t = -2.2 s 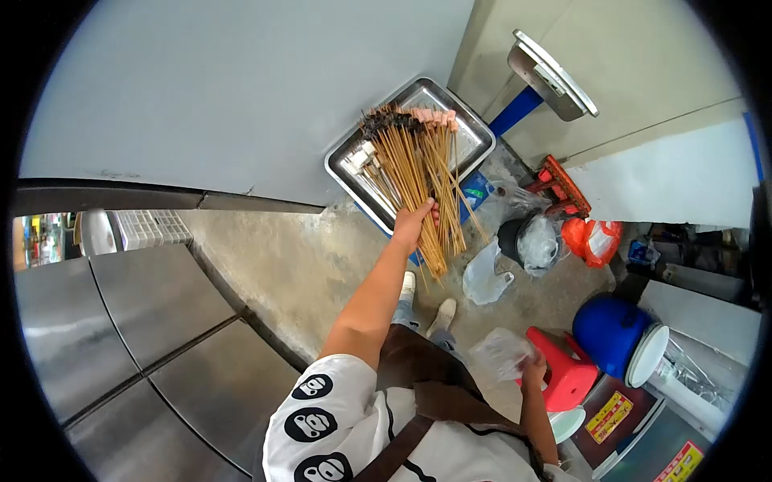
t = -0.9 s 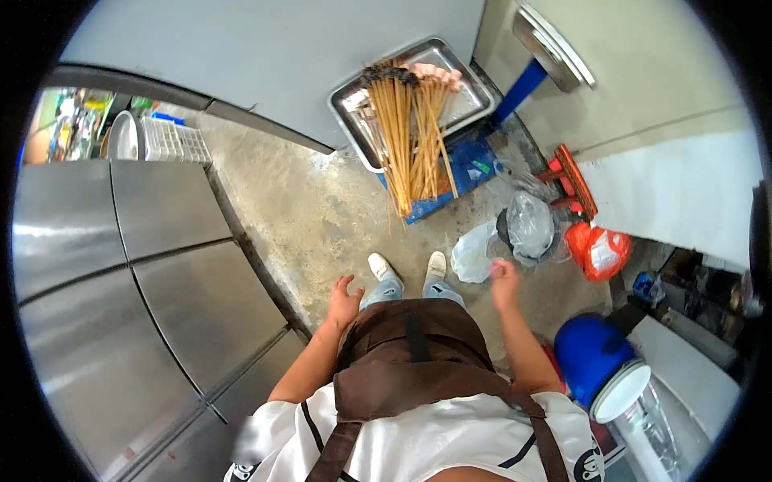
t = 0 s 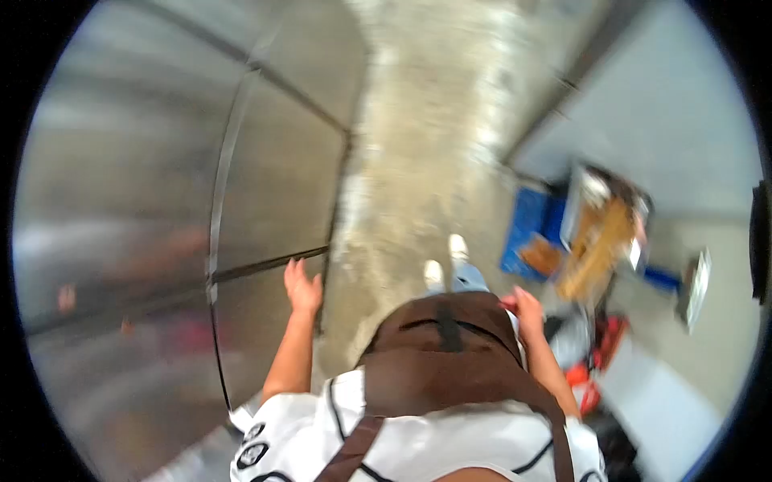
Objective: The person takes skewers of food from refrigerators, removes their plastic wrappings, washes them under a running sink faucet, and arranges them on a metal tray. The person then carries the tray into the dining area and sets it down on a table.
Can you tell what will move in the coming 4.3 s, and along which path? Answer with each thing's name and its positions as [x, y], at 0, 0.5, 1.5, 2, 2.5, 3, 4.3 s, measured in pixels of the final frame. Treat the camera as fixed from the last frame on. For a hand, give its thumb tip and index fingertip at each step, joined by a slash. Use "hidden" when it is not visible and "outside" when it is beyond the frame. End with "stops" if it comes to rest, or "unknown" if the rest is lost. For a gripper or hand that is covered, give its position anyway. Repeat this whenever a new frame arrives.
steel refrigerator door: [259, 331] [243, 341] [274, 325] [299, 317] [300, 316] [300, 313] [276, 327]
left hand: [317, 278]/[300, 261] [238, 273]/[217, 263] [265, 308]/[254, 299] [298, 335]/[283, 327] stops
right hand: [518, 288]/[508, 296] [482, 195]/[480, 189] [426, 235]/[433, 226] [445, 264]/[446, 265] stops

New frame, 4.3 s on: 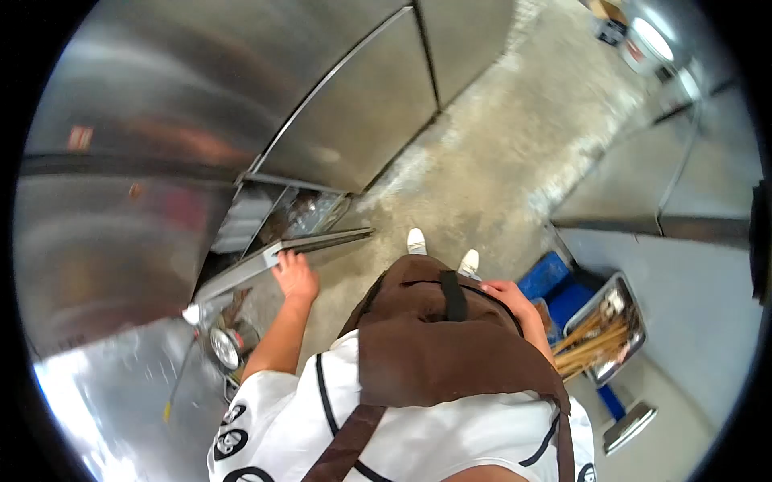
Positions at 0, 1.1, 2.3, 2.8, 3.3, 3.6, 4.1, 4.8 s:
steel refrigerator door: [283, 253] [277, 287] [255, 243] [253, 237] [256, 239] [252, 240] [265, 235] [265, 235]
steel refrigerator door with small sticker: [115, 253] [115, 253] [115, 253] [115, 253] [115, 253] [115, 253] [97, 231] [123, 341]
left hand: [310, 273]/[299, 257] [325, 303]/[309, 290] [276, 204]/[265, 189] [271, 195]/[263, 182] [272, 198]/[262, 184] [269, 197]/[260, 185] [216, 184]/[211, 172] [266, 306]/[256, 298]
right hand: [481, 290]/[479, 289] [471, 247]/[475, 260] [465, 252]/[466, 250] [464, 248]/[467, 244] [465, 250]/[469, 248] [466, 255]/[470, 253] [437, 221]/[441, 213] [407, 232]/[409, 223]

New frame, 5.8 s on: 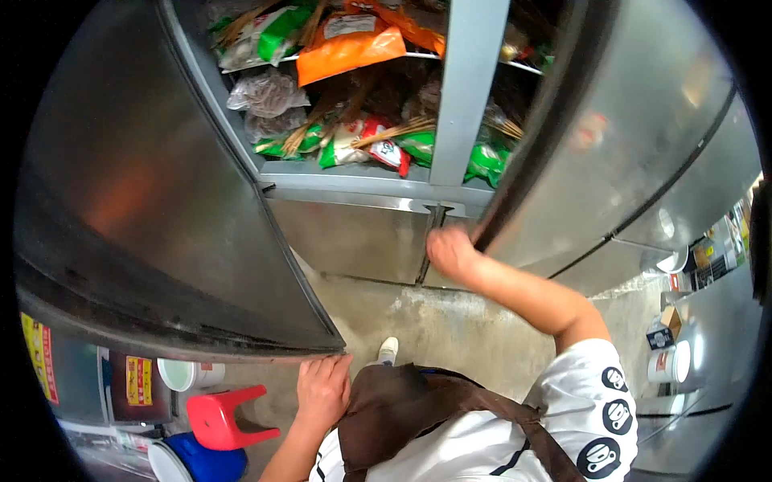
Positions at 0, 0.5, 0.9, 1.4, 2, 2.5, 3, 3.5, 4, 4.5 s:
steel refrigerator door with small sticker: [157, 205] [288, 120] [377, 126] stops
steel refrigerator door with red labels: [609, 145] [684, 290] [662, 197] stops
plastic-wrapped skewer bundles: hidden [521, 134] [521, 134] [514, 126] [540, 147] [595, 169] [604, 167] [606, 174] [595, 171] [599, 171]
left hand: [346, 377]/[348, 361] [422, 316]/[436, 291] [506, 259]/[503, 234] [519, 213]/[515, 196] [565, 158]/[549, 147] [583, 203]/[578, 177] [596, 176]/[596, 171] [604, 177]/[599, 160] [600, 175]/[592, 155] [523, 115]/[509, 103]
right hand: [438, 258]/[440, 252] [580, 382]/[595, 371] [573, 226]/[594, 204] [533, 153]/[542, 140] [556, 188]/[567, 165] [574, 195]/[583, 190] [585, 182]/[584, 175] [592, 199]/[592, 191] [579, 170]/[590, 166] [589, 170]/[610, 161]

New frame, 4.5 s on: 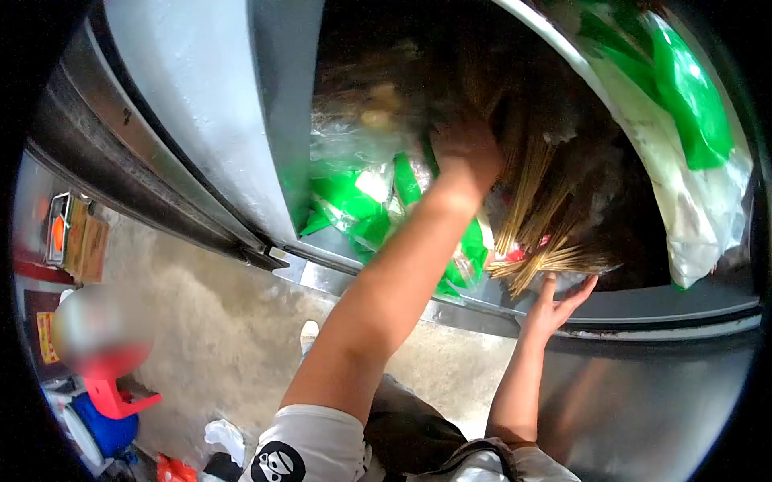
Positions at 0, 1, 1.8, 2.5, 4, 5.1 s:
plastic-wrapped skewer bundle: [480, 108] [459, 197] [438, 228] [434, 230] [452, 148] [530, 184]
bundle of pale meat skewers: [526, 181] [517, 187] [501, 241] [513, 252] [519, 251] [372, 264]
clear plastic wrapping bag: hidden [540, 125] [535, 168] [557, 182] [556, 161] [382, 145]
left hand: [484, 128]/[465, 98] [477, 296]/[458, 247] [459, 319]/[456, 291] [464, 303]/[461, 300] [504, 202]/[487, 205] [386, 363]/[389, 344]
right hand: [554, 277]/[595, 276] [486, 218]/[482, 221] [487, 291]/[515, 253] [499, 298]/[509, 272] [519, 282]/[522, 255] [486, 174]/[518, 143]

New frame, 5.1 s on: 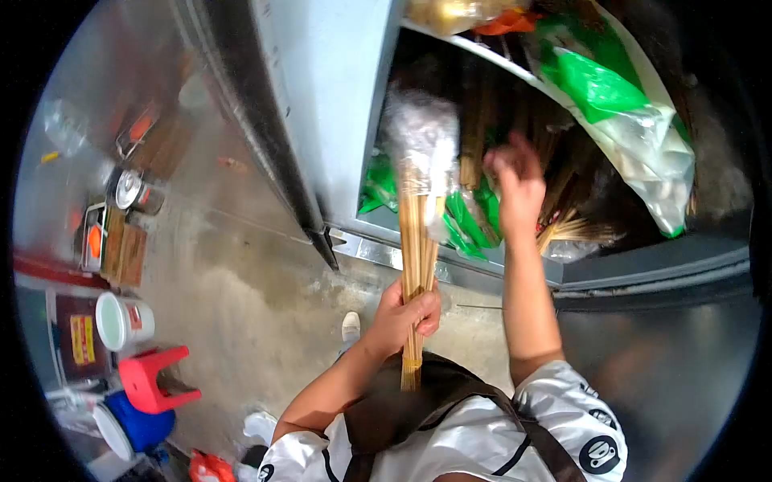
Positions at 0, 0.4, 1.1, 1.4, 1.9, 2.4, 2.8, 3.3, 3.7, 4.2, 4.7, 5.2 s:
bundle of pale meat skewers: [417, 229] [443, 242] [361, 356] [303, 394] [162, 379] outside outside outside outside outside outside outside
clear plastic wrapping bag: [421, 139] [451, 145] [442, 203] [423, 225] [312, 208] [421, 348] [307, 460] [301, 444] outside outside stops
left hand: [433, 296]/[435, 282] [440, 334]/[444, 316] [352, 413]/[348, 395] [298, 435]/[291, 421] [173, 423]/[173, 414] outside [227, 479]/[238, 481] outside [333, 478]/outside outside outside outside
right hand: [495, 155]/[517, 131] [478, 244]/[534, 209] [399, 391]/[441, 385] [343, 433]/[377, 432] [170, 432]/[172, 455] outside outside outside outside outside outside outside

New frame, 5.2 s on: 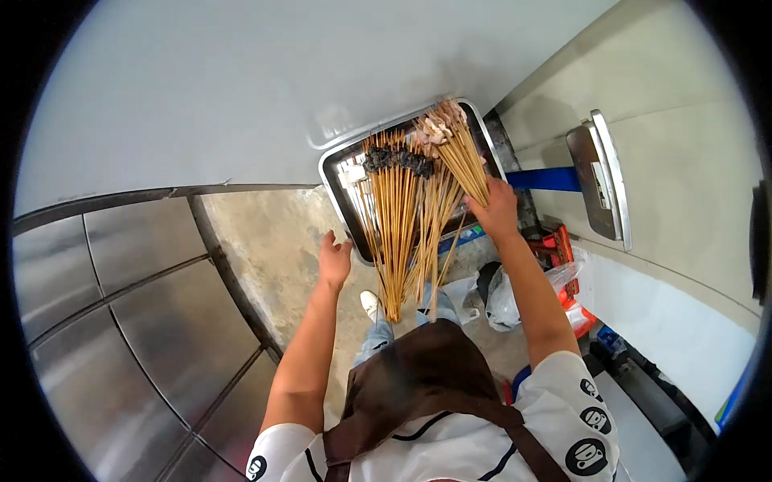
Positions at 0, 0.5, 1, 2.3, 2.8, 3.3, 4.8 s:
rectangular metal tray: [413, 181] [411, 182] [410, 191] [191, 305] [126, 183] [123, 76] [78, 113]
bunch of dark food skewers: [393, 217] [392, 219] [404, 226] [213, 321] [135, 191] [127, 78] [84, 105]
bunch of pink meat skewers: [435, 221] [433, 221] [442, 224] [206, 295] [133, 162] [131, 54] [85, 99]
bunch of white food skewers: [363, 207] [361, 207] [371, 218] [223, 340] [144, 219] [126, 102] [83, 111]
bundle of pale meat skewers: [463, 159] [462, 178] [469, 177] [163, 267] [112, 142] [118, 42] [73, 109]
left hand: [348, 240]/[330, 230] [346, 221]/[333, 212] [344, 227]/[336, 224] [215, 361]/[219, 354] [129, 235]/[134, 228] [112, 116]/[116, 109] [79, 106]/[80, 107]
right hand: [470, 199]/[489, 174] [492, 154]/[497, 157] [493, 150]/[498, 151] [153, 247]/[157, 237] [111, 125]/[116, 118] [126, 29]/[131, 25] [82, 55]/[82, 57]

